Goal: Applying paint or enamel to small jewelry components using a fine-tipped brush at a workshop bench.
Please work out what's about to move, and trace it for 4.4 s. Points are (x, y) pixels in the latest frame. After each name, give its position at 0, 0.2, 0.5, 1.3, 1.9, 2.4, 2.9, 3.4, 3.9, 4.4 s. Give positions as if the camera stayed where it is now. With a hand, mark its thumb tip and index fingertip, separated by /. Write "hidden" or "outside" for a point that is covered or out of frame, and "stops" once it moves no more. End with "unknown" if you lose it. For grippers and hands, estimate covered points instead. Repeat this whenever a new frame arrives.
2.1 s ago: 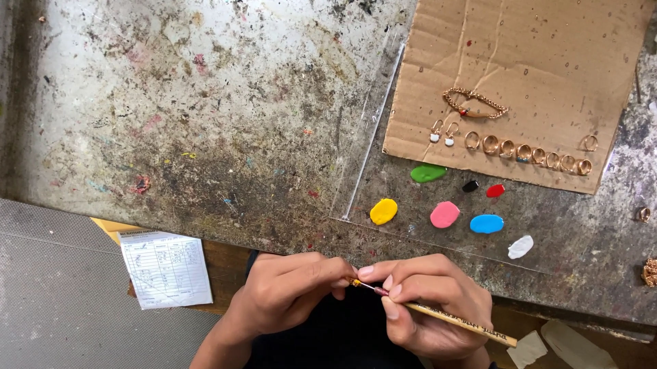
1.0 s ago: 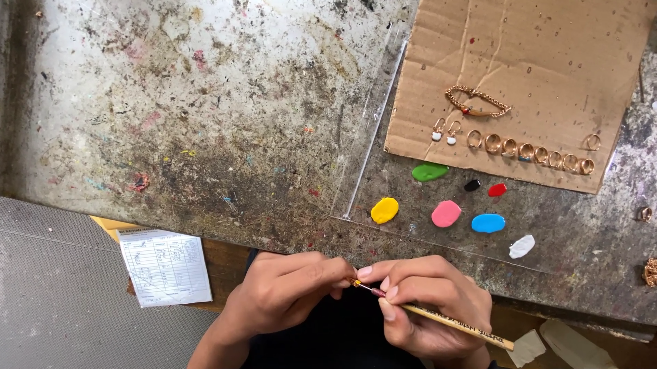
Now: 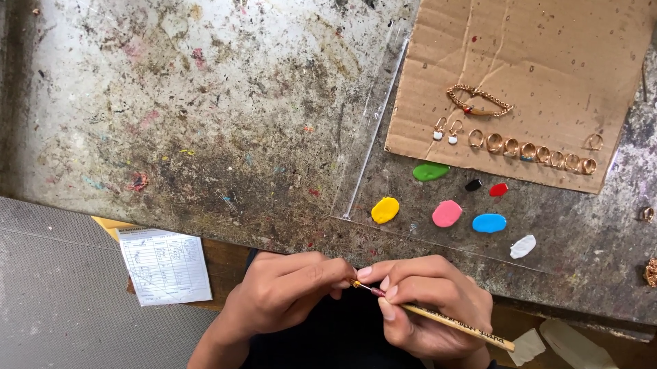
fine-tipped wooden brush: (438, 318) (439, 317) (441, 317) (442, 317) (443, 318) (459, 322) (414, 325) (414, 310) stops
left hand: (331, 276)/(351, 275) (331, 276)/(351, 274) (331, 276)/(352, 274) (332, 275)/(353, 275) (331, 277)/(352, 274) (336, 283)/(353, 277) (344, 290)/(351, 282) (347, 289)/(352, 280) stops
right hand: (385, 297)/(391, 297) (387, 297)/(391, 297) (389, 296)/(392, 297) (390, 295)/(394, 297) (392, 298)/(395, 299) (410, 297)/(409, 283) (371, 294)/(384, 289) (377, 284)/(392, 280) (374, 279)/(389, 277) (377, 278)/(390, 276)

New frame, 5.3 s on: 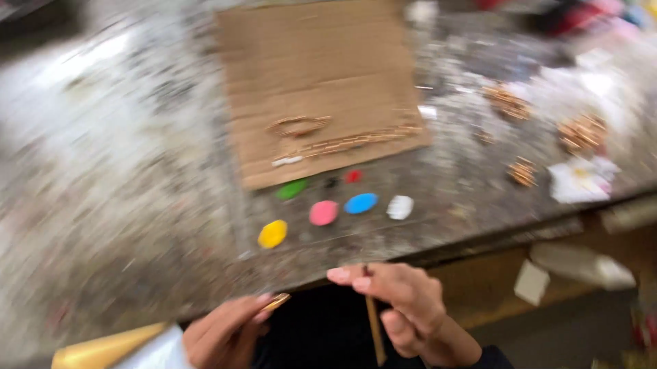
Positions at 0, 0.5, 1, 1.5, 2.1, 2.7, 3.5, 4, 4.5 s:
gold chain bracelet with yellow enamel: (275, 302) (256, 313) (245, 319) (349, 300) (300, 125) (290, 102) stops
right hand: (390, 317)/(355, 285) (597, 218)/(604, 216) (606, 233)/(591, 223) (357, 319)/(364, 286) (336, 136)/(331, 135) (323, 99)/(324, 105) (323, 108)/(322, 112) (323, 108)/(318, 112) (325, 105)/(320, 107)

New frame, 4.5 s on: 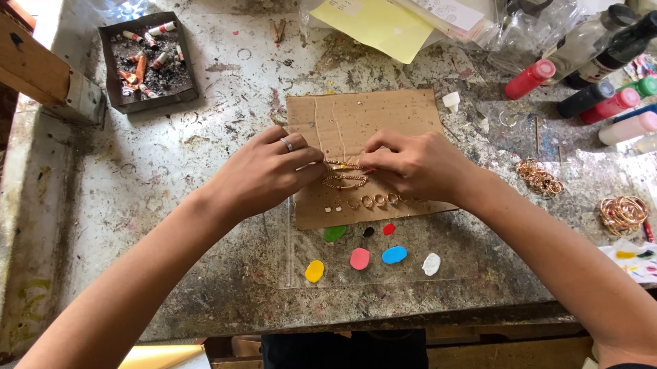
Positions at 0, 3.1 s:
left hand: (316, 167)/(318, 169) outside
right hand: (370, 169)/(366, 170) (644, 308)/(648, 302)

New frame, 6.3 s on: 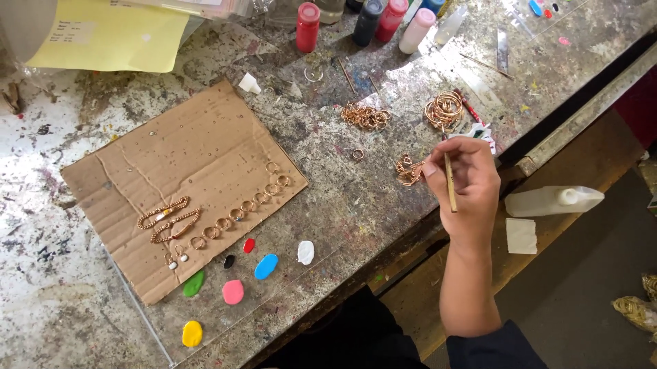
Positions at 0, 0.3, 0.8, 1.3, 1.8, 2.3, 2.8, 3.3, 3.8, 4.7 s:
fine-tipped wooden brush: (450, 178) (430, 229) (323, 307) (426, 187) (430, 195) (433, 188) (464, 177) (311, 341) outside outside
gold chain bracelet: (411, 172) (392, 221) (293, 308) (401, 180) (391, 177) stops
gold chain bracelet: hidden hidden hidden hidden (402, 165) (406, 166) (418, 169) (269, 333) outside outside
right hand: (428, 163)/(442, 150) (402, 211)/(410, 199) (297, 301)/(301, 291) (409, 170)/(417, 162) (409, 179)/(417, 169) (418, 174)/(425, 162) (439, 171)/(448, 156) (286, 338)/(291, 323) outside outside

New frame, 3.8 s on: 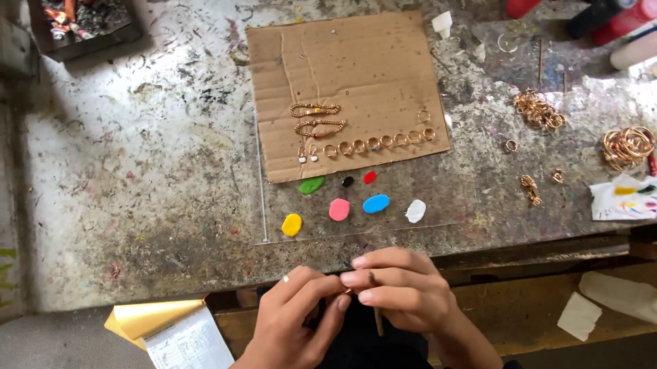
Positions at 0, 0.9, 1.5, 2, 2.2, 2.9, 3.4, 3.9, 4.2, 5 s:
fine-tipped wooden brush: (377, 310) (381, 300) (390, 278) (398, 261) (410, 238) (377, 184) (374, 184) (415, 224) (366, 278) (358, 273)
gold chain bracelet: (347, 291) (341, 297) (323, 294) (306, 285) (311, 281) (316, 268) (314, 264) (311, 257) (308, 253) (312, 249)
left hand: (346, 298)/(345, 289) (330, 298)/(335, 300) (310, 296)/(318, 294) (293, 285)/(297, 294) (296, 287)/(304, 289) (303, 276)/(313, 276) (303, 273)/(313, 272) (299, 267)/(310, 265) (297, 261)/(308, 256) (304, 260)/(310, 249)
right hand: (372, 299)/(366, 294) (354, 299)/(369, 291) (357, 292)/(369, 285) (373, 254)/(383, 248) (374, 226)/(375, 215) (347, 184)/(353, 175) (346, 182)/(351, 176) (377, 210)/(382, 206) (328, 268)/(334, 267) (325, 259)/(332, 259)

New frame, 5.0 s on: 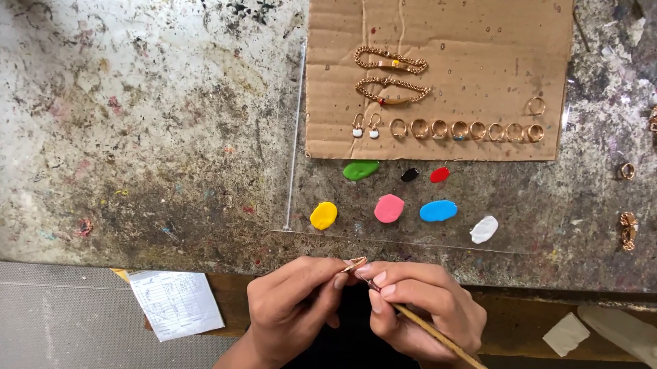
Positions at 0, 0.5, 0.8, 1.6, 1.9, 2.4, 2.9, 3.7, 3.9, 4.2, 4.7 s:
fine-tipped wooden brush: (421, 324) (416, 321) (413, 321) (410, 319) (408, 320) (406, 319) stops

